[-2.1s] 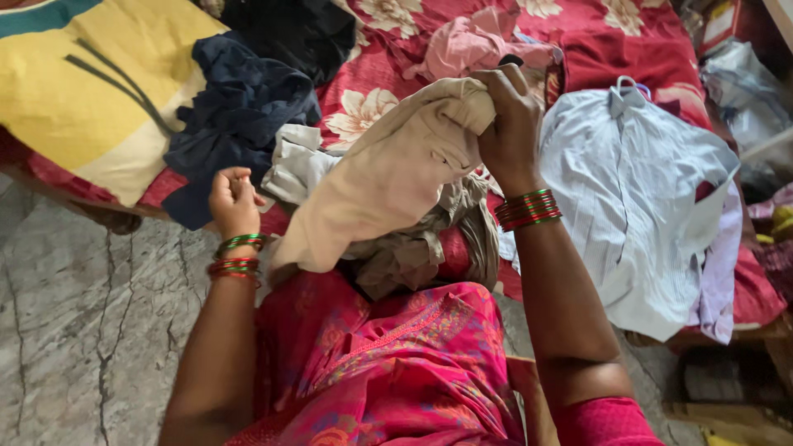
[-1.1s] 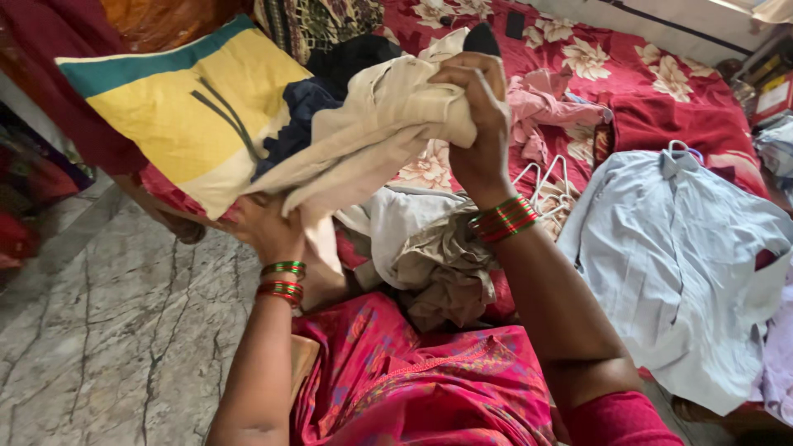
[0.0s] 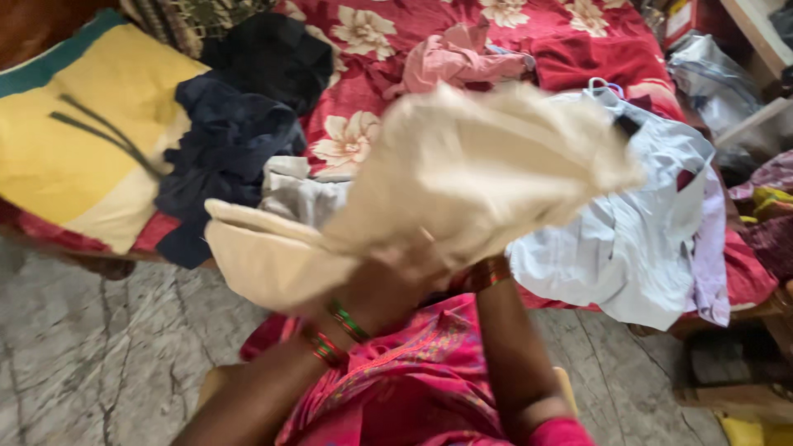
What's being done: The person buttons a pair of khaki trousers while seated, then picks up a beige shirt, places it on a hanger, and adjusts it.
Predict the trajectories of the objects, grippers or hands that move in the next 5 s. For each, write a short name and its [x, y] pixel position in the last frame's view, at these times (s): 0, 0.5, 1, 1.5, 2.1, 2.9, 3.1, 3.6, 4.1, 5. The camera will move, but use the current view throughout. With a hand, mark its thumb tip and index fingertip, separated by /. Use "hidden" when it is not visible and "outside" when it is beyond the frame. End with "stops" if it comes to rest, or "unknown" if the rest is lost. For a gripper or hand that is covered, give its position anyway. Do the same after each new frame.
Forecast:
beige trousers: [434, 192] [471, 263] [444, 276] [537, 275] [433, 235] [506, 260] [516, 263] [517, 258] [505, 255] [450, 251]
left hand: [439, 275]/[462, 249] [476, 252]/[480, 240] [532, 224]/[547, 212] [491, 307]/[505, 305] [423, 199]/[451, 192] [492, 210]/[509, 191] [457, 223]/[453, 206] [451, 217]/[458, 200] [459, 187]/[449, 187] [432, 213]/[430, 206]
right hand: [467, 192]/[470, 175] [580, 243]/[577, 231] [471, 237]/[461, 224] [597, 240]/[592, 224] [489, 229]/[490, 197] [563, 251]/[548, 243] [580, 259]/[565, 247] [551, 263]/[536, 255] [536, 256]/[526, 250] [446, 246]/[473, 216]

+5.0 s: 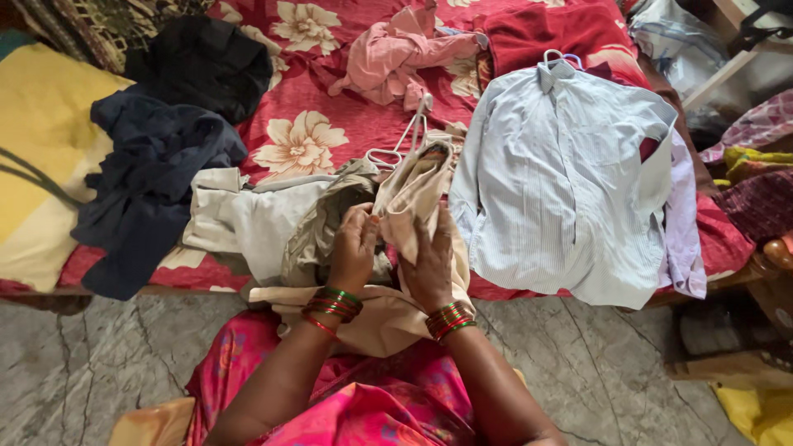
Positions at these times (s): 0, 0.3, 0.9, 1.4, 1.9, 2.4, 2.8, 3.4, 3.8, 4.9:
beige trousers: [403, 254] [409, 266] [404, 263] [388, 269] [391, 264] [398, 258] [372, 198] [366, 228] [370, 223] [363, 232]
white plastic hanger: [409, 155] [435, 197] [425, 220] [382, 229] [403, 237] [435, 237] [443, 227] [424, 246] [438, 239] [387, 192]
left hand: [374, 217]/[375, 209] [406, 251]/[396, 241] [384, 246]/[364, 234] [350, 242]/[345, 235] [381, 254]/[372, 243] [386, 248]/[385, 244] [298, 140]/[301, 123] [282, 154]/[292, 149] [240, 158]/[259, 149] [286, 178]/[309, 171]
right hand: [400, 249]/[421, 214] [403, 252]/[411, 231] [389, 246]/[399, 211] [382, 283]/[376, 236] [402, 238]/[395, 241] [441, 224]/[434, 232] [449, 212]/[444, 218] [426, 242]/[421, 232] [457, 224]/[450, 220] [437, 208]/[434, 211]

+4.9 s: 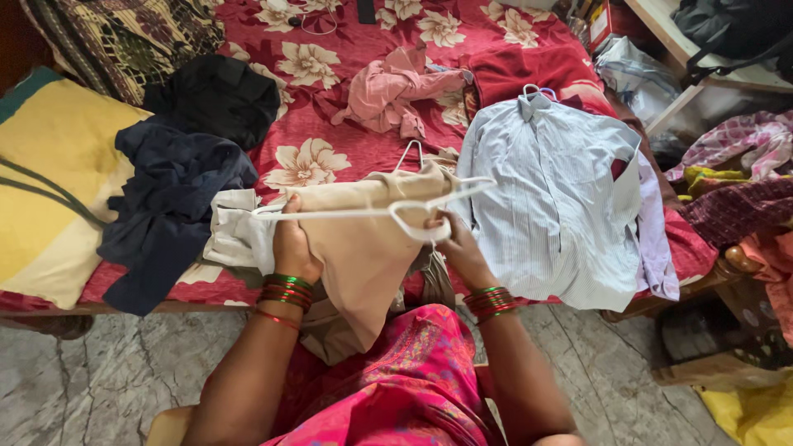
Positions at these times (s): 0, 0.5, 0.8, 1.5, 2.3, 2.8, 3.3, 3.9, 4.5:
beige trousers: [365, 248] [400, 238] [484, 202] [461, 213] [514, 181] [507, 197] [509, 257] [485, 237] [494, 225]
white plastic hanger: [390, 208] [420, 186] [506, 166] [476, 135] [532, 90] [538, 99] [563, 138] [495, 141] [489, 176]
olive khaki trousers: [431, 275] [431, 275] [431, 275] [431, 275] [431, 275] [431, 275] [431, 275] [431, 275] [371, 257]
left hand: [295, 198]/[315, 191] [321, 187]/[315, 187] [371, 184]/[379, 179] [396, 190]/[399, 193] [479, 158]/[482, 181] [470, 165]/[462, 180] [456, 253]/[470, 214] [448, 268]/[426, 246] [324, 254]/[320, 250]
right hand: [434, 225]/[430, 228] [496, 169]/[485, 158] [561, 119]/[592, 69] [523, 128]/[516, 107] [490, 200]/[534, 172] [537, 192]/[573, 156] [531, 187]/[522, 172] [487, 173]/[491, 145] [440, 221]/[433, 224]

